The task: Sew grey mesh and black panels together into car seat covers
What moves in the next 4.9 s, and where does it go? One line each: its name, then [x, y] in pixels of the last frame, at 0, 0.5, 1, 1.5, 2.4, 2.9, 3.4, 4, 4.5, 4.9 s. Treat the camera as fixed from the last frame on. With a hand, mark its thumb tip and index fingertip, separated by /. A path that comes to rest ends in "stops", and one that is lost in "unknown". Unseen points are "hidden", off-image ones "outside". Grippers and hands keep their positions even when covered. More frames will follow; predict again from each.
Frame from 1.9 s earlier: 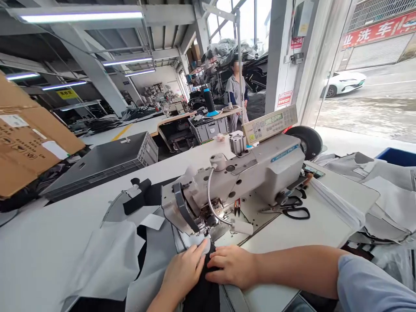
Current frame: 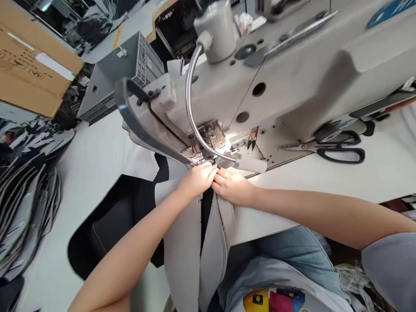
black and grey mesh seat cover: [166, 221] [155, 222] [149, 217] [155, 207] [166, 188] [166, 186] [166, 185] [149, 200] [155, 190] [157, 195]
left hand: [215, 170]/[217, 172] [214, 174]/[212, 174] [188, 185]/[199, 173] [214, 180]/[218, 180] [212, 170]/[214, 176] unknown
right hand: [219, 187]/[214, 185] [229, 199]/[226, 198] [220, 201]/[222, 199] [218, 199]/[219, 195] [235, 189]/[215, 191] unknown

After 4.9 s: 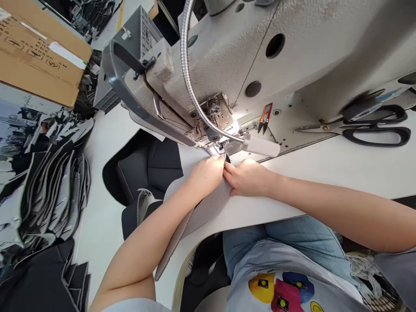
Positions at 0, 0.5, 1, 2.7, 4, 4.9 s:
black and grey mesh seat cover: [164, 178] [162, 176] [155, 164] [160, 177] [162, 179] [163, 178]
left hand: [218, 165]/[222, 159] [219, 159]/[224, 158] [201, 165]/[208, 166] [213, 171]/[220, 156] [217, 161]/[222, 155] [219, 170]/[224, 156]
right hand: [229, 193]/[226, 170] [228, 189]/[227, 170] [225, 182]/[226, 185] [226, 184]/[224, 185] [230, 191]/[225, 191] [232, 188]/[229, 189]

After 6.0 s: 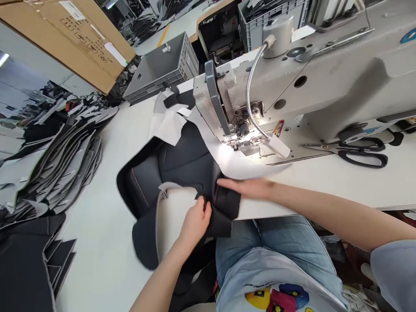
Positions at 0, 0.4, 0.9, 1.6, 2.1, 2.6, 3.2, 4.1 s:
black and grey mesh seat cover: [179, 169] [179, 177] [185, 170] [182, 168] [179, 162] [185, 164] [182, 160] [177, 159]
left hand: [204, 200]/[204, 205] [228, 173]/[235, 167] [231, 172]/[240, 166] [220, 167]/[233, 169] [222, 155]/[232, 155] [227, 172]/[239, 169] [222, 161]/[234, 158] [230, 161]/[234, 162]
right hand: [226, 193]/[220, 189] [225, 201]/[215, 195] [228, 200]/[218, 195] [232, 204]/[229, 207] [239, 188]/[227, 184] [232, 195]/[223, 190] [232, 188]/[223, 183] [243, 173]/[238, 167]

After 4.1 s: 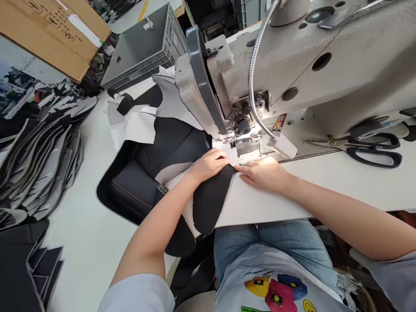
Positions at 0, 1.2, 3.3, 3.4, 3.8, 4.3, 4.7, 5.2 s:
black and grey mesh seat cover: [166, 160] hidden [113, 250] [126, 249] [139, 222] [148, 203] [162, 200] [159, 198]
right hand: [243, 174]/[236, 166] [242, 168]/[237, 159] [229, 183]/[208, 180] [228, 178]/[209, 166] [229, 172]/[226, 173] [231, 171]/[227, 169] [238, 158]/[232, 153] [240, 157]/[234, 151]

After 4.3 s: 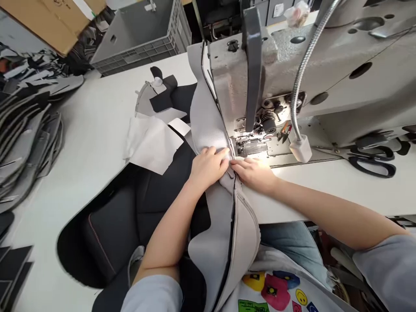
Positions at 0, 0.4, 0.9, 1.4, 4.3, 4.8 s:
black and grey mesh seat cover: [166, 199] [180, 196] [173, 194] [172, 192] [271, 126] [271, 126]
long white zipper tape: hidden hidden hidden hidden outside [311, 226]
left hand: [225, 159]/[228, 150] [230, 143]/[228, 147] [230, 142]/[229, 146] [230, 143]/[229, 147] [312, 202]/[303, 204] [275, 171]/[278, 176]
right hand: [238, 171]/[233, 168] [246, 158]/[239, 152] stops

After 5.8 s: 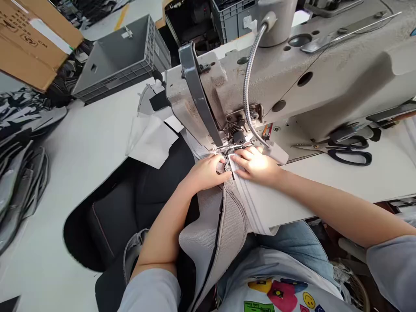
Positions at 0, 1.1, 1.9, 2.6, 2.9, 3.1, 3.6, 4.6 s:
black and grey mesh seat cover: [159, 204] [169, 204] [151, 207] [153, 200] [147, 201] [147, 208] [99, 232] [86, 252]
long white zipper tape: [250, 201] [257, 206] [255, 204] [257, 203] [259, 201] [261, 207] [257, 217] [266, 224]
left hand: [228, 171]/[224, 166] [229, 168]/[230, 163] [233, 170]/[231, 171] [232, 172]/[230, 176] [233, 169]/[231, 174] [229, 163]/[231, 168] [211, 167]/[217, 165] [211, 179]/[216, 176]
right hand: [236, 170]/[231, 158] [235, 182]/[229, 158] [234, 169]/[227, 160] [234, 164]/[227, 157] [235, 165]/[227, 157] [236, 161]/[228, 159] [236, 201]/[212, 184] [215, 194]/[221, 200]

